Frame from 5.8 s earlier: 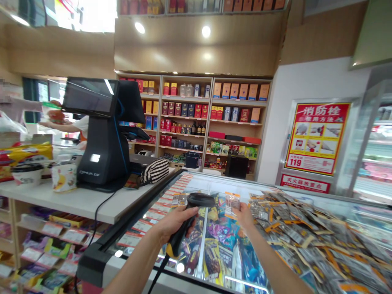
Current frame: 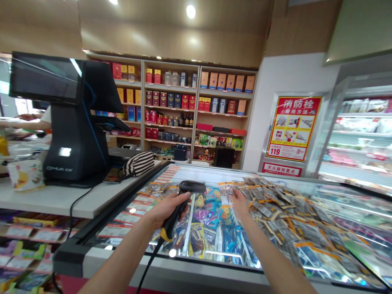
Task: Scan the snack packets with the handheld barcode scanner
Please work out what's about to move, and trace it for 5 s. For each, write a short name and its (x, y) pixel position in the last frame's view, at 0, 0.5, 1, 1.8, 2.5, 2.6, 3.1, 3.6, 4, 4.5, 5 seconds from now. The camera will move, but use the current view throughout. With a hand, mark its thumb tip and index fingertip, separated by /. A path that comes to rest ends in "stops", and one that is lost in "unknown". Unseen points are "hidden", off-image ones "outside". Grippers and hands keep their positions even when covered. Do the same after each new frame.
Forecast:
black and yellow barcode scanner: (181, 206) (168, 197) (147, 198) (159, 202) (150, 207) (151, 207) (170, 209) (172, 210) (174, 208) (166, 204) (128, 205)
orange-edged snack packet: (226, 194) (223, 197) (187, 196) hidden hidden hidden hidden hidden hidden hidden hidden
orange-edged snack packet: hidden hidden hidden (233, 203) (221, 197) (222, 195) (224, 192) (222, 192) (221, 192) (221, 194) (183, 200)
left hand: (189, 193)/(189, 201) (177, 186)/(177, 194) (154, 186)/(155, 194) (168, 189)/(167, 198) (161, 193)/(160, 203) (161, 194)/(161, 203) (178, 196)/(177, 207) (181, 198)/(181, 207) (184, 197)/(183, 207) (175, 192)/(175, 201) (138, 191)/(138, 201)
right hand: (230, 195)/(230, 190) (226, 197)/(228, 191) (192, 197)/(189, 195) (234, 202)/(237, 200) (222, 198)/(224, 202) (224, 196)/(225, 198) (226, 194)/(227, 197) (224, 194)/(226, 196) (223, 194)/(225, 197) (222, 195)/(223, 198) (190, 197)/(189, 197)

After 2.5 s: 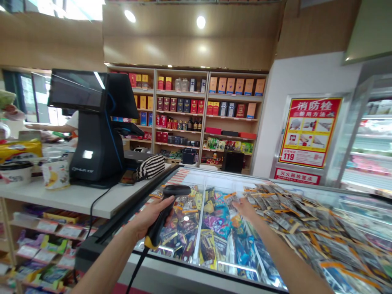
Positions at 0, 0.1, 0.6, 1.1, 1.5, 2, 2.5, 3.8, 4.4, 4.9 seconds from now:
black and yellow barcode scanner: (165, 211) (165, 211) (184, 214) (186, 215) (188, 213) (180, 208) (143, 208) (179, 214) (177, 205) (182, 211)
orange-edged snack packet: (232, 203) (233, 201) (235, 198) (234, 198) (233, 199) (232, 201) (194, 205) hidden hidden hidden
orange-edged snack packet: hidden hidden hidden hidden hidden hidden hidden (239, 218) (230, 211) (233, 206)
left hand: (175, 198)/(174, 207) (176, 198)/(175, 207) (192, 201)/(190, 212) (195, 203)/(194, 213) (198, 203)/(197, 213) (189, 197)/(188, 206) (152, 195)/(153, 204) (189, 202)/(187, 211) (185, 194)/(184, 202) (190, 199)/(190, 208)
right hand: (233, 205)/(236, 209) (236, 202)/(237, 205) (238, 200)/(240, 204) (236, 201)/(239, 203) (235, 201)/(237, 203) (233, 202)/(235, 204) (201, 202)/(200, 202) (241, 211)/(240, 213) (232, 213)/(224, 203) (236, 206)/(234, 204)

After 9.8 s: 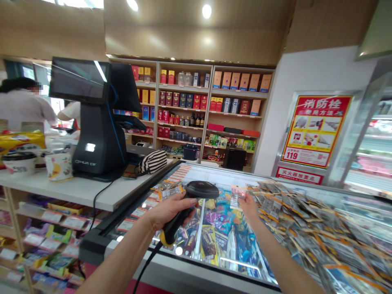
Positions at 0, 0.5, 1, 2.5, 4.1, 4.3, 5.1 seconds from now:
black and yellow barcode scanner: (187, 208) (167, 201) (140, 198) (181, 208) (187, 208) (187, 207) (169, 198)
orange-edged snack packet: hidden (231, 203) (195, 195) hidden hidden hidden hidden
orange-edged snack packet: hidden hidden hidden (260, 196) hidden hidden (222, 195)
left hand: (194, 200)/(196, 207) (178, 192)/(177, 200) (149, 186)/(150, 193) (191, 197)/(190, 205) (195, 198)/(196, 206) (194, 197)/(195, 205) (179, 187)/(178, 195)

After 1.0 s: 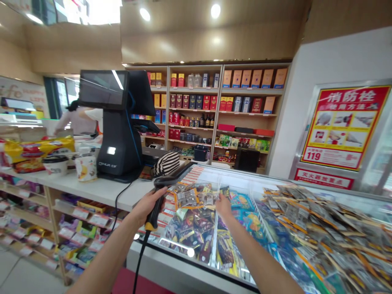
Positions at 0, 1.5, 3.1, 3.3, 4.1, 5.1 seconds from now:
black and yellow barcode scanner: (159, 201) (200, 213) (207, 214) (206, 212) (187, 201) (186, 206)
orange-edged snack packet: hidden (283, 202) hidden hidden (239, 200) (203, 203)
left hand: (167, 188)/(167, 196) (209, 202)/(208, 210) (214, 204)/(215, 212) (214, 203)/(214, 211) (196, 191)/(195, 198) (196, 194)/(194, 203)
right hand: (217, 200)/(215, 195) (288, 206)/(286, 203) unknown

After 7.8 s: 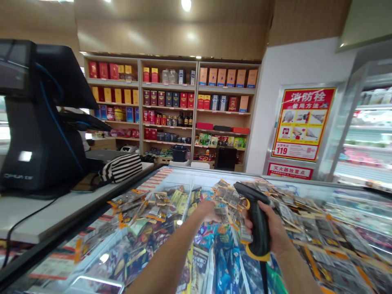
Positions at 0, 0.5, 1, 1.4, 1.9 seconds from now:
black and yellow barcode scanner: (257, 220) (226, 222) (232, 224) (246, 216) (263, 220)
orange-edged snack packet: (219, 212) (188, 201) (187, 201) (164, 196) (152, 197)
left hand: (218, 220)/(216, 212) (186, 200)/(186, 192) (183, 201)/(184, 193) (167, 201)/(165, 189) (168, 205)/(168, 199)
right hand: (257, 204)/(248, 206) (225, 203)/(216, 209) (232, 205)/(224, 211) (245, 204)/(239, 208) (262, 205)/(256, 209)

